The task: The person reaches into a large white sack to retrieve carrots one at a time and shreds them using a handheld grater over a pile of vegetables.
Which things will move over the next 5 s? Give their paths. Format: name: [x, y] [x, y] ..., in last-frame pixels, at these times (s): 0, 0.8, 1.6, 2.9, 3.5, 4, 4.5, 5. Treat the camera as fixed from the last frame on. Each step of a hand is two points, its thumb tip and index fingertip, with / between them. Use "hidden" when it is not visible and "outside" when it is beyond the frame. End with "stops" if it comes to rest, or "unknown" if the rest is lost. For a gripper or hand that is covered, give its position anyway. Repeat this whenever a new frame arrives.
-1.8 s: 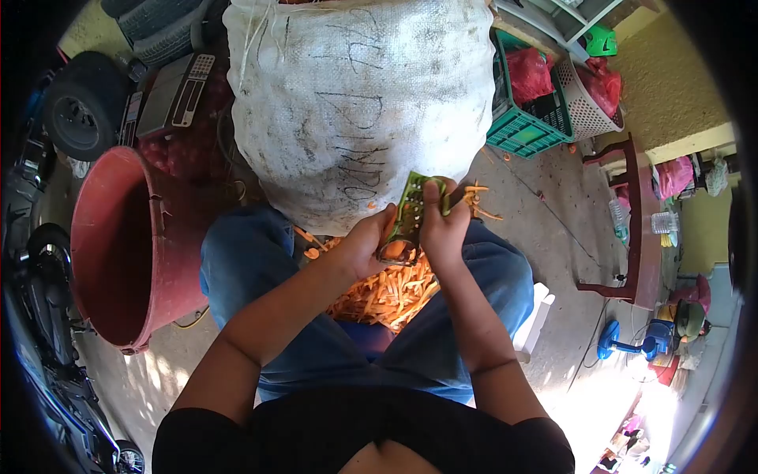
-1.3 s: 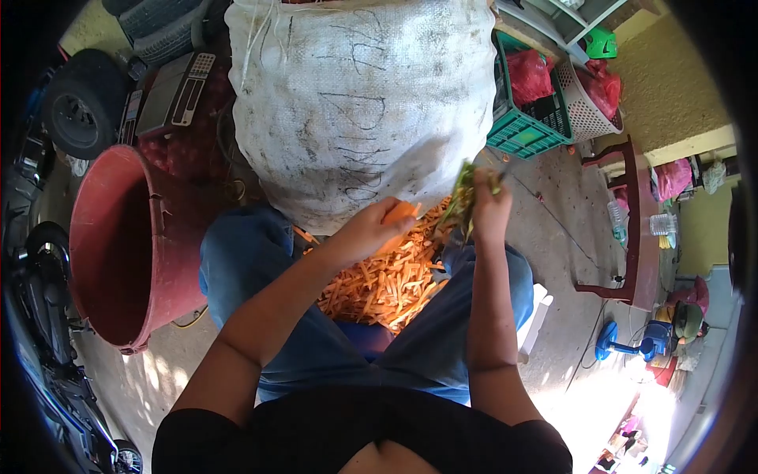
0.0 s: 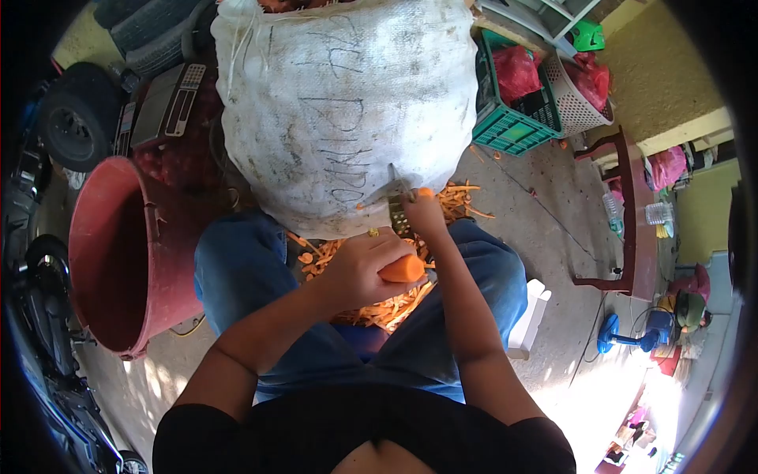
small orange carrot: [398, 268] [375, 208] [367, 240] hidden hidden hidden hidden hidden
green handheld grater-peeler: [400, 218] [391, 236] [397, 240] [395, 253] [390, 249] [391, 245] [388, 244] [383, 240]
small knife: [399, 184] [398, 195] [394, 203] [364, 233] [360, 230] [360, 225] [356, 225] [352, 221]
left hand: [415, 272]/[409, 248] [374, 221]/[371, 199] [376, 270]/[375, 251] [244, 31]/[241, 26] [234, 21]/[225, 21] [228, 13]/[219, 14] [228, 12]/[230, 9] [228, 14]/[218, 16]
right hand: [398, 200]/[402, 201] [394, 198]/[397, 197] [386, 207]/[394, 207] [384, 236]/[383, 228] [379, 237]/[380, 225] [376, 229]/[379, 220] [373, 228]/[372, 215] [368, 226]/[369, 215]

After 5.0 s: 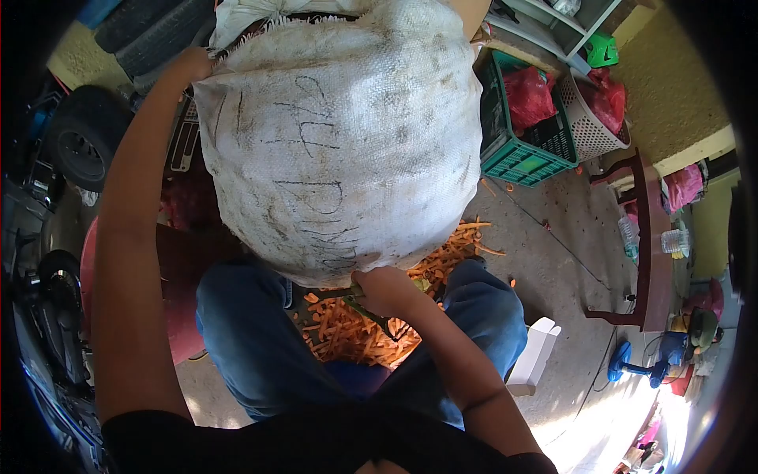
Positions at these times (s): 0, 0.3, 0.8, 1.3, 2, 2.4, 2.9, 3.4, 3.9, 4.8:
large orange carrot: hidden hidden hidden hidden [233, 237] [364, 301] [367, 296] [371, 310] [393, 336] [368, 323]
green handheld grater-peeler: [375, 310] [374, 311] [379, 309] [372, 304] [397, 290] [447, 282] [433, 272] [379, 303] [487, 248] [384, 306]
small knife: [345, 292] [343, 292] [348, 291] [339, 288] [425, 262] [481, 243] [477, 244] [423, 276] [533, 238] [426, 282]
left hand: [208, 63]/[200, 64] [224, 62]/[215, 59] [229, 68]/[221, 68] [224, 60]/[206, 63] [176, 290]/[216, 238] [289, 304]/[355, 304] [346, 284]/[384, 292] [369, 278]/[391, 283] [385, 316]/[398, 330] [374, 288]/[394, 297]
right hand: [361, 297]/[363, 284] [361, 296]/[362, 283] [364, 295]/[365, 280] [355, 292]/[356, 279] [389, 270]/[385, 262] [459, 247]/[449, 245] [456, 241]/[444, 237] [394, 274]/[395, 270] [505, 232]/[493, 240] [406, 277]/[406, 275]

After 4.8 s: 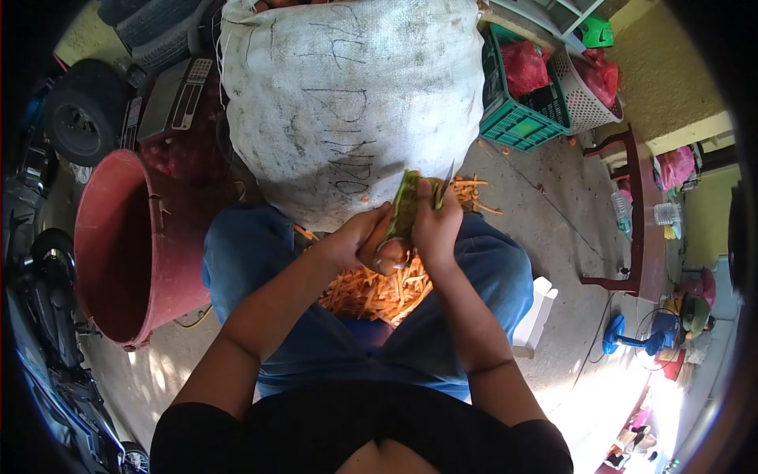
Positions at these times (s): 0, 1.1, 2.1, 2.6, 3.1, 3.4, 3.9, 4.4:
large orange carrot: [383, 242] [398, 257] [389, 225] [388, 246] [375, 227] [386, 243] [384, 222] [395, 241]
green handheld grater-peeler: [403, 213] [496, 176] [440, 188] [449, 177] [395, 206] [426, 188] [425, 191] [456, 169]
small knife: [443, 187] [538, 167] [494, 167] [470, 175] [444, 185] [457, 180] [479, 173] [500, 169]
left hand: [388, 205]/[408, 214] [396, 231]/[409, 246] [383, 201]/[403, 215] [392, 219]/[407, 234] [378, 195]/[400, 209] [386, 205]/[405, 218] [383, 196]/[402, 209] [387, 216]/[403, 233]
right hand: [425, 180]/[423, 183] [518, 160]/[506, 165] [465, 157]/[454, 166] [470, 157]/[470, 164] [414, 177]/[412, 180] [448, 164]/[449, 169] [445, 167]/[435, 174] [477, 153]/[472, 158]

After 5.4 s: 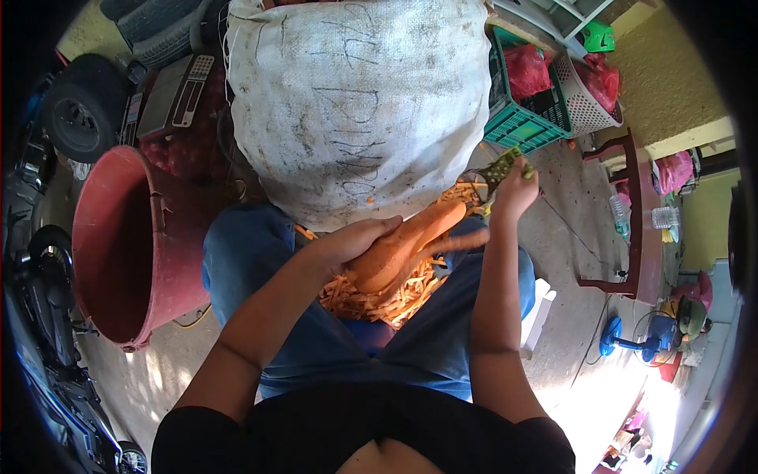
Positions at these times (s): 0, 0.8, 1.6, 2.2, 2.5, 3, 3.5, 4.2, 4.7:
large orange carrot: [404, 248] [403, 259] [408, 258] [386, 238] [410, 250] [385, 235] [399, 245] [405, 262] [382, 215]
green handheld grater-peeler: [496, 173] [498, 178] [500, 178] [411, 207] [506, 178] [395, 217] [494, 176] [497, 175] [444, 210]
small knife: [538, 167] hidden hidden [462, 180] [551, 175] [441, 198] [490, 185] [541, 172] [458, 181]
left hand: [398, 217]/[406, 238] [397, 224]/[411, 245] [402, 227]/[413, 252] [386, 199]/[408, 216] [408, 226]/[425, 253] [382, 198]/[404, 209] [397, 218]/[413, 239] [404, 231]/[417, 254] [394, 241]/[390, 207]
right hand: [522, 158]/[515, 166] [523, 158]/[517, 166] [522, 162]/[515, 166] [434, 177]/[434, 179] [533, 164]/[523, 165] [413, 189]/[413, 190] [521, 164]/[509, 165] [517, 159]/[506, 159] [452, 182]/[453, 183]

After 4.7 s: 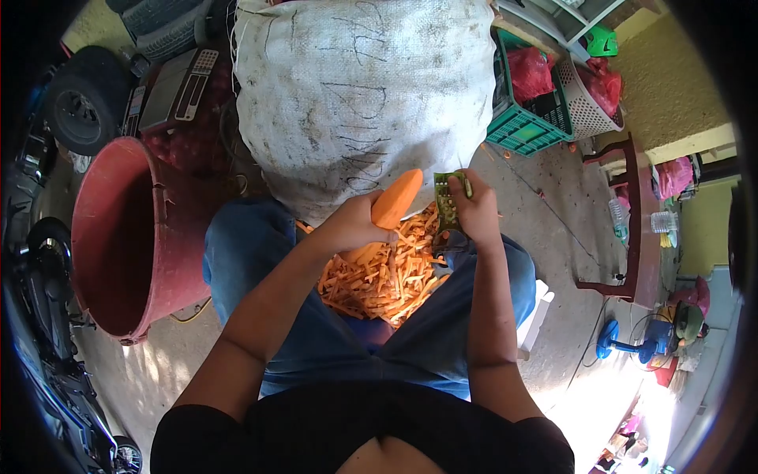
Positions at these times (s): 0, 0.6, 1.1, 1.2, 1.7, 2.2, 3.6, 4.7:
large orange carrot: [386, 211] [386, 204] [387, 209] [396, 250] [381, 214] [393, 201] [391, 204] [378, 225]
green handheld grater-peeler: [448, 207] [432, 229] [422, 234] [423, 217] [379, 259] [427, 235] [423, 249] [400, 258]
small knife: [462, 179] [432, 194] [429, 200] [432, 191] [390, 180] [448, 171] [417, 202] hidden
left hand: [398, 237]/[393, 203] [399, 221]/[383, 198] [397, 229]/[385, 203] [404, 263]/[406, 233] [393, 220]/[391, 188] [358, 211]/[355, 189] [382, 231]/[383, 198] [374, 253]/[376, 208]
right hand: [456, 179]/[457, 181] [429, 203]/[436, 200] [422, 202]/[427, 199] [429, 198]/[435, 199] [372, 214]/[360, 206] [422, 185]/[415, 187] [416, 208]/[423, 205] [385, 226]/[389, 222]

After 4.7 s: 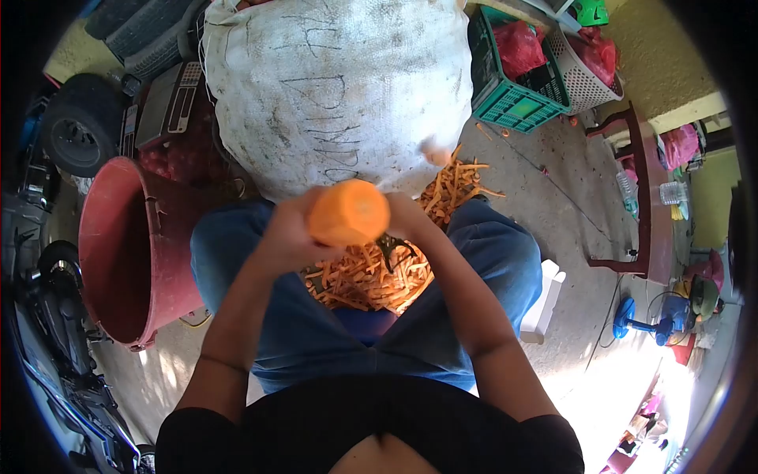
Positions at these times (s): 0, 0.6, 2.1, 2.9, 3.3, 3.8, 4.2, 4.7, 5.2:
large orange carrot: [347, 214] [139, 299] hidden hidden hidden hidden hidden hidden hidden
short thick orange carrot: hidden hidden hidden outside [343, 235] [380, 222] [378, 213] [378, 222] [380, 232]
green handheld grater-peeler: [390, 246] [392, 247] [393, 235] [393, 232] [427, 213] [445, 171] [395, 191] [457, 144] [407, 175]
small knife: hidden [364, 217] [360, 218] [356, 212] [408, 177] [483, 145] [437, 152] hidden hidden
left hand: [345, 244]/[343, 197] [137, 302]/[133, 294] [243, 17]/[224, 19] outside [338, 189]/[353, 200] [378, 193]/[399, 205] [382, 183]/[402, 186] [387, 193]/[410, 209] [388, 198]/[403, 214]
right hand: [371, 216]/[376, 211] [379, 227]/[381, 219] [376, 220]/[380, 211] [375, 218]/[379, 209] [418, 191]/[421, 186] [464, 141]/[450, 143] [404, 157]/[400, 164] [473, 129]/[464, 137] [423, 148]/[423, 154]

